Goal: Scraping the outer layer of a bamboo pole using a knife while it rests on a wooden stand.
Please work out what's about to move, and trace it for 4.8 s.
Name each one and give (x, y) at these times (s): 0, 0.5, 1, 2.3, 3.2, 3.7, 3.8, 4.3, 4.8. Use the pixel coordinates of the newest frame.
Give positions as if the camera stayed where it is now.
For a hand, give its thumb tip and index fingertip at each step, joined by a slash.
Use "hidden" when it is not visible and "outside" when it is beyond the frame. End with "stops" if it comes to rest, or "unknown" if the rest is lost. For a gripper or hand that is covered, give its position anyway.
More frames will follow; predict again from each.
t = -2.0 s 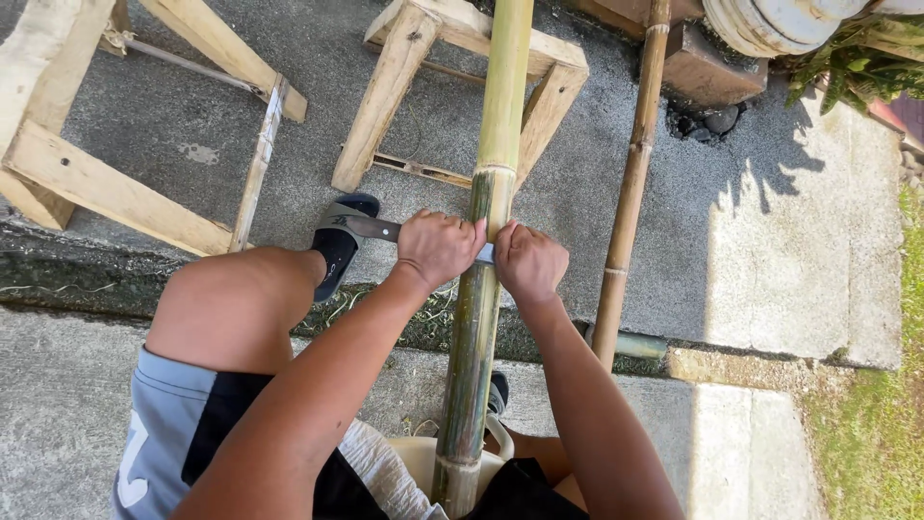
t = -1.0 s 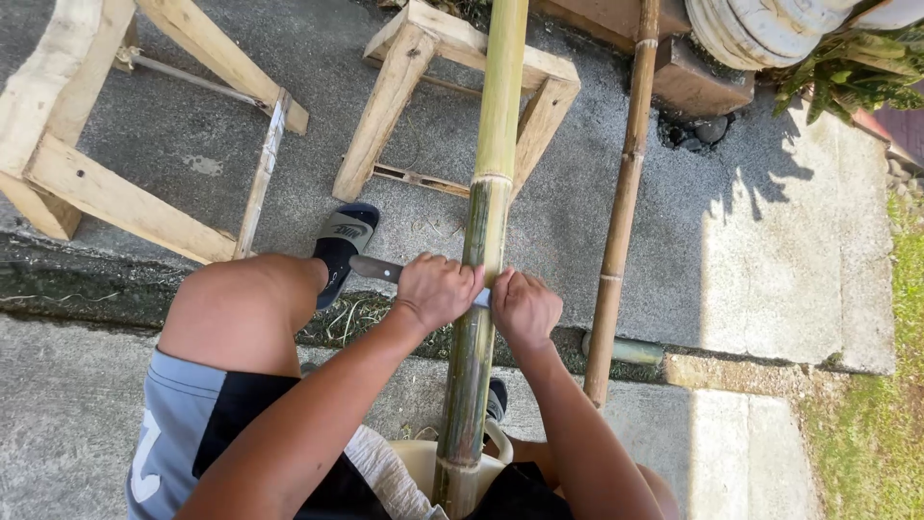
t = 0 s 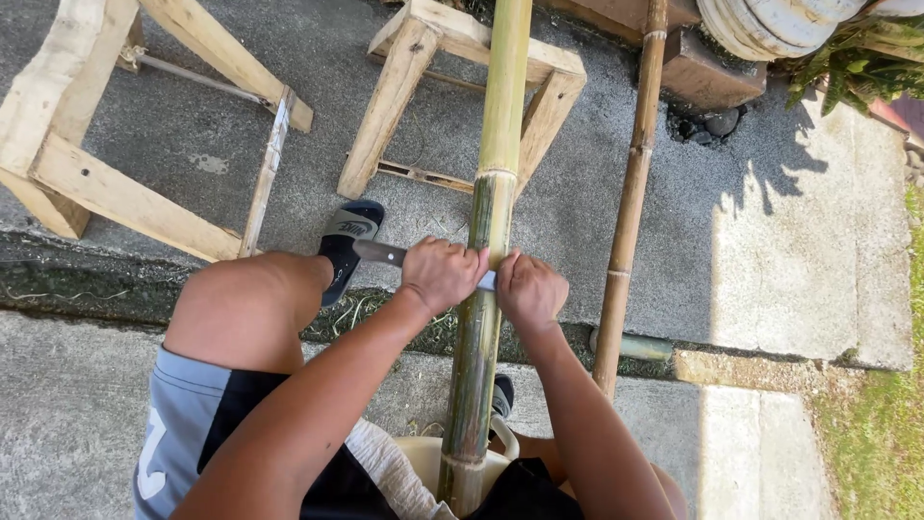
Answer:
knife with dark wooden handle: (462, 274) (462, 289) (456, 316) (454, 339) (496, 281) (511, 244) (514, 237) (531, 198) (472, 203)
green, partly scraped bamboo pole: (489, 217) (489, 217) (489, 217) (489, 217) (489, 217) (468, 224) (500, 206) (509, 216) (492, 232)
left hand: (486, 255)/(460, 280) (485, 265)/(459, 291) (477, 296)/(451, 318) (482, 312)/(455, 327) (504, 275)/(497, 287) (608, 198)/(582, 194) (581, 234)/(556, 225) (583, 243)/(572, 227) (465, 202)/(464, 200)
right hand: (511, 252)/(513, 278) (512, 264)/(513, 293) (507, 292)/(508, 317) (501, 308)/(503, 331) (515, 334)/(516, 338) (504, 351)/(510, 357) (510, 338)/(518, 342) (488, 344)/(517, 307) (449, 338)/(496, 305)

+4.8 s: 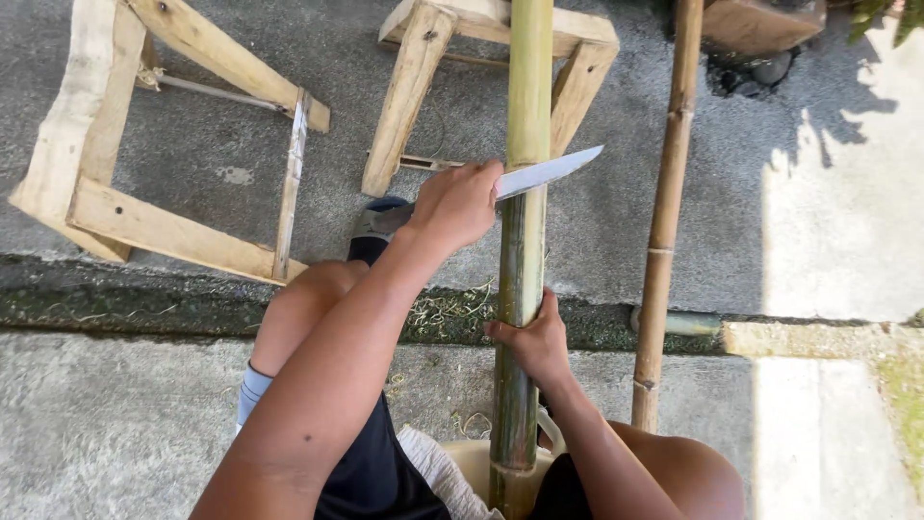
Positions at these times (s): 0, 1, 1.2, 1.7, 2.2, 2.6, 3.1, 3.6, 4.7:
knife with dark wooden handle: (500, 188) (494, 176) (488, 173) (491, 160) (494, 160) (496, 158) (496, 159) (498, 159) (498, 193)
left hand: (493, 188)/(491, 185) (513, 170)/(490, 178) (518, 162)/(489, 175) (523, 148)/(493, 148) (529, 147)/(488, 154) (533, 136)/(496, 153) (527, 130)/(500, 151) (521, 127)/(497, 153) (521, 166)/(499, 189)
right hand: (488, 327)/(534, 289) (565, 151)/(576, 160) (528, 135)/(548, 165) (538, 130)/(532, 165) (539, 131)/(542, 169) (547, 137)/(543, 170) (541, 132)/(538, 168) (539, 132)/(536, 164) (537, 173)/(535, 203)

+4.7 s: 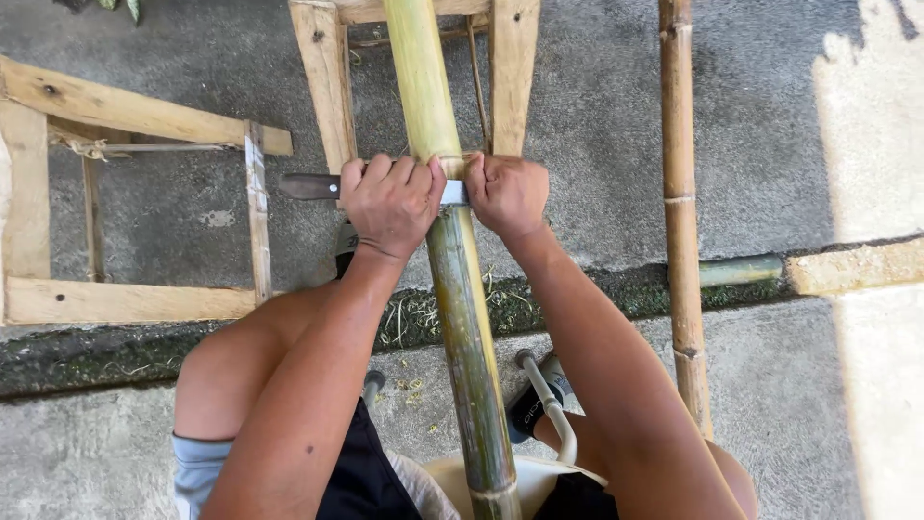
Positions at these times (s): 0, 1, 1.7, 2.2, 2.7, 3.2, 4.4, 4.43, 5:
knife with dark wooden handle: (427, 192) (427, 137) (429, 146) (432, 152) (429, 137) (422, 165) (428, 182) (428, 182) (432, 199)
left hand: (435, 158)/(419, 191) (438, 99)/(411, 141) (438, 107)/(414, 148) (441, 117)/(415, 158) (441, 100)/(411, 144) (429, 129)/(402, 170) (436, 146)/(411, 180) (436, 147)/(411, 181) (440, 167)/(416, 199)
right hand: (472, 154)/(485, 186) (473, 92)/(481, 130) (469, 102)/(479, 140) (474, 110)/(485, 147) (476, 94)/(484, 134) (462, 126)/(473, 163) (472, 142)/(478, 176) (471, 143)/(479, 177) (473, 163)/(482, 196)

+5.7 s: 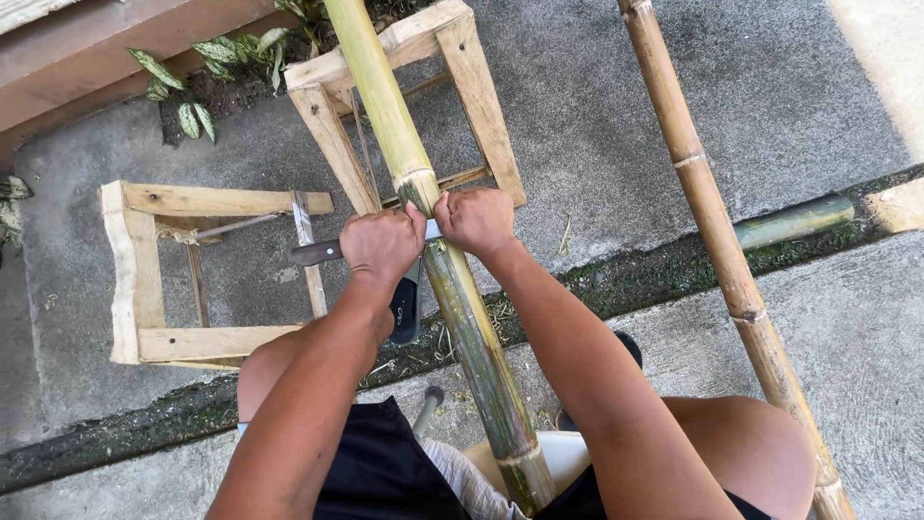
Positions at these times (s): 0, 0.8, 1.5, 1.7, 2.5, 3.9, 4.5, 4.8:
knife with dark wooden handle: (413, 234) (426, 293) (452, 410) (441, 350) (404, 186) (406, 208) (399, 182) (399, 208)
left hand: (409, 202)/(398, 236) (427, 265)/(414, 294) (459, 384)/(446, 412) (450, 319)/(431, 349) (407, 156)/(395, 194) (409, 181)/(396, 214) (400, 148)/(388, 187) (402, 176)/(390, 210)
right hand: (438, 194)/(456, 219) (457, 253)/(472, 276) (484, 366)/(502, 386) (471, 309)/(489, 330) (432, 146)/(447, 173) (434, 172)/(450, 196) (429, 142)/(443, 169) (426, 167)/(442, 192)

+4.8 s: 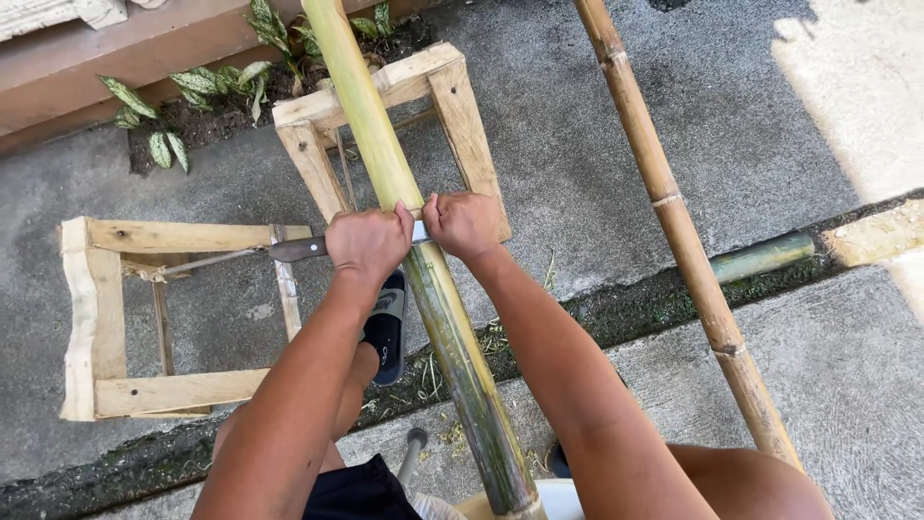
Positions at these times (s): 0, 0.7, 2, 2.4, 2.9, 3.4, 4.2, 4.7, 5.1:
knife with dark wooden handle: (397, 235) (406, 265) (407, 259) (410, 261) (409, 256) (413, 276) (416, 253) (416, 260) (418, 248)
left hand: (401, 203)/(387, 237) (407, 235)/(393, 270) (412, 225)/(398, 257) (413, 228)/(400, 261) (414, 222)/(399, 256) (419, 245)/(405, 278) (426, 223)/(408, 256) (424, 227)/(408, 264) (426, 215)/(409, 249)
right hand: (426, 194)/(442, 220) (435, 227)/(450, 251) (442, 220)/(456, 245) (443, 220)/(455, 245) (443, 216)/(455, 242) (447, 237)/(462, 263) (454, 216)/(464, 240) (453, 220)/(467, 245) (453, 210)/(465, 236)

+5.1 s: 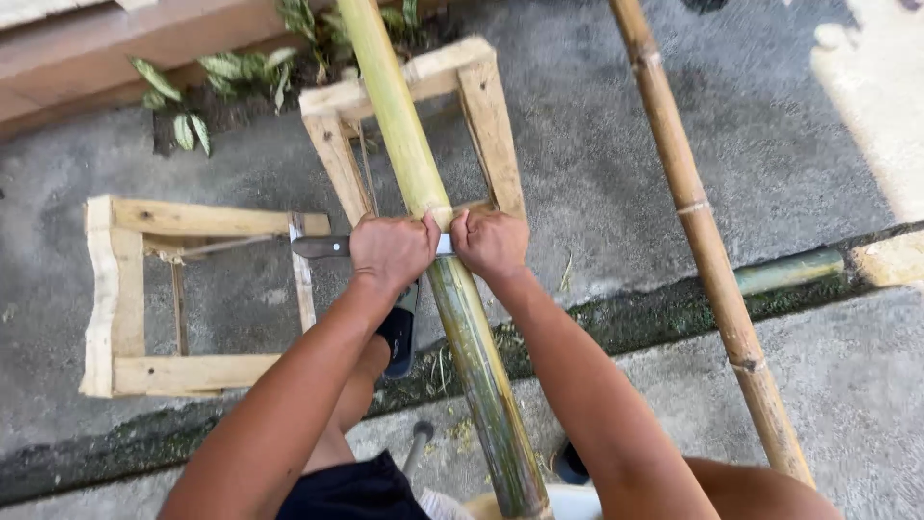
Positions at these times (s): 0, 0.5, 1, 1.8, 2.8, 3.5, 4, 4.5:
knife with dark wooden handle: (422, 246) (421, 254) (420, 255) (420, 263) (423, 264) (432, 282) (433, 275) (431, 264)
left hand: (430, 213)/(413, 247) (431, 222)/(411, 253) (430, 223)/(413, 257) (431, 234)/(413, 268) (433, 234)/(416, 264) (444, 251)/(423, 283) (444, 245)/(424, 277) (444, 236)/(425, 265)
right hand: (458, 209)/(469, 235) (460, 218)/(471, 244) (459, 219)/(469, 247) (458, 227)/(470, 253) (462, 227)/(473, 253) (472, 245)/(482, 270) (472, 239)/(482, 265) (471, 230)/(479, 256)

